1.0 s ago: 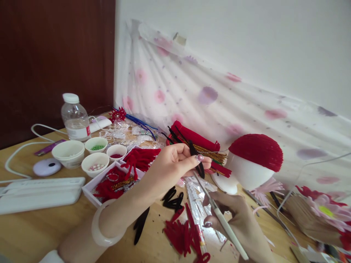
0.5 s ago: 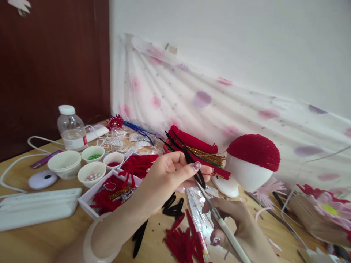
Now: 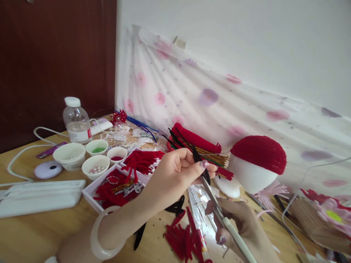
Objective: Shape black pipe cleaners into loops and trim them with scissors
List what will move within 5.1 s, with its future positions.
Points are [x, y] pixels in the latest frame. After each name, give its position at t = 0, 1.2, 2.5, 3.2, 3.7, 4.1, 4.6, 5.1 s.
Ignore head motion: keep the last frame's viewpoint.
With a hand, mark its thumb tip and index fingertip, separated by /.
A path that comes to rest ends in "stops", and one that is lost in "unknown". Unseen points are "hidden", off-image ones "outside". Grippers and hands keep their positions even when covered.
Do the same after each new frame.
scissors with pale green handles: [222, 217] [223, 216] [227, 215] stops
left hand: [213, 163]/[202, 168] [216, 163]/[199, 170] [219, 165]/[209, 170] [216, 163]/[206, 168] [216, 163]/[211, 166] [216, 161]/[213, 165] [216, 161]/[213, 165] [215, 160]/[210, 165]
right hand: [217, 236]/[207, 211] [213, 231]/[217, 227] [216, 225]/[210, 219] [218, 226]/[210, 221] [230, 234]/[222, 226] [233, 237]/[222, 225] [225, 231]/[219, 224] [232, 234]/[219, 227]

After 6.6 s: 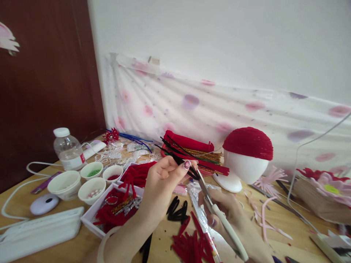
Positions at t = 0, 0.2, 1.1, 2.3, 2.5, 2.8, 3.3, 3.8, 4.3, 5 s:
scissors with pale green handles: [214, 207] [213, 206] [214, 218] [212, 219] [213, 220] [213, 219] [212, 219] [213, 220] [212, 219] [233, 207]
black pipe cleaner loop: [186, 167] [186, 166] [181, 167] [182, 169] [182, 169] [182, 169] [181, 169] [182, 169] [181, 169] [174, 179]
left hand: [191, 161]/[189, 162] [191, 159]/[190, 161] [187, 163]/[187, 166] [188, 164]/[190, 165] [188, 164]/[190, 165] [187, 165]/[189, 166] [187, 165]/[189, 165] [186, 165]/[189, 166] [186, 164]/[189, 166] [173, 169]/[183, 166]
right hand: [207, 221]/[205, 216] [208, 219]/[212, 218] [199, 231]/[209, 226] [200, 231]/[210, 229] [201, 231]/[209, 228] [201, 229]/[207, 227] [199, 230]/[209, 228] [200, 234]/[211, 231] [200, 229]/[209, 232] [220, 202]/[222, 190]

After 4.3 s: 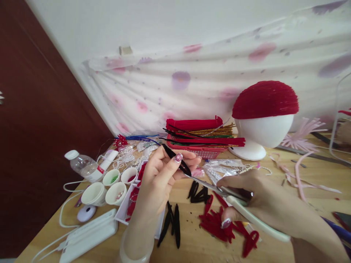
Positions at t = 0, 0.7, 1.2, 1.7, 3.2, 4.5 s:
scissors with pale green handles: [229, 199] [249, 183] outside outside outside outside
black pipe cleaner loop: [177, 159] [151, 180] [173, 234] [195, 224] hidden hidden
black pipe cleaner loop: hidden hidden hidden hidden [194, 187] [227, 222]
left hand: [181, 153]/[185, 153] [148, 170]/[157, 163] [171, 227]/[176, 213] [205, 227]/[194, 214] [198, 192]/[191, 183] [222, 235]/[213, 224]
right hand: [217, 211]/[229, 211] [231, 181]/[232, 168] outside/[215, 258] outside outside outside/[271, 253]

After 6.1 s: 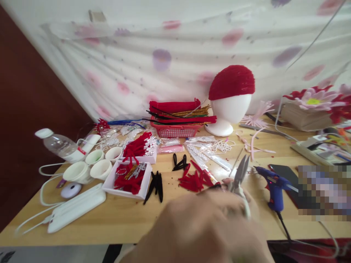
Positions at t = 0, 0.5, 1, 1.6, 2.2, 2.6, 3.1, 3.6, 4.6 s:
scissors with pale green handles: hidden [228, 196] [217, 201] [211, 224] [208, 222] [207, 220] [208, 223] [208, 193] [184, 154]
black pipe cleaner loop: hidden [201, 199] [191, 197] [175, 187] [180, 182] [181, 181] [180, 182] [176, 158] [134, 120]

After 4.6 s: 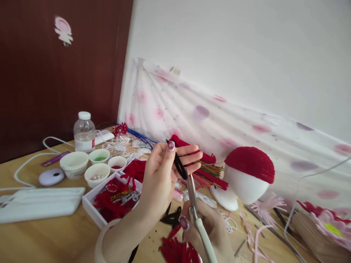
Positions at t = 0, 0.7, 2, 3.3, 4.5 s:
black pipe cleaner loop: [178, 162] [180, 166] stops
left hand: [175, 142]/[175, 152] [181, 143]/[177, 154] [180, 144]/[181, 155] [187, 147]/[182, 158] [185, 148]/[180, 156]
right hand: [178, 220]/[185, 228] [176, 221]/[186, 227] [178, 221]/[185, 225] [183, 235]/[192, 232] [176, 231]/[188, 230]

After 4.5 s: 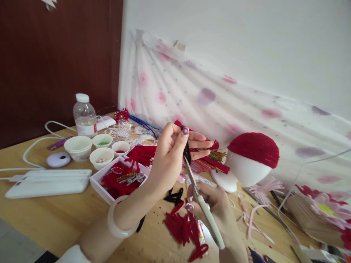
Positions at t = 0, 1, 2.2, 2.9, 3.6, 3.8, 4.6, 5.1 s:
scissors with pale green handles: [200, 198] [204, 201] [233, 193] [228, 199] [222, 205] [222, 205] [219, 202] [221, 205]
black pipe cleaner loop: [186, 149] [187, 149] [206, 161] [220, 170] [205, 150] [204, 150] [203, 152] [206, 153]
left hand: [191, 128]/[186, 137] [193, 128]/[188, 138] [208, 137]/[204, 150] [224, 157]/[215, 162] [202, 139]/[208, 140] [202, 139]/[206, 140] [203, 141]/[205, 142] [209, 144]/[204, 147]
right hand: [180, 207]/[192, 207] [188, 216]/[194, 210] [203, 191]/[211, 178] unknown

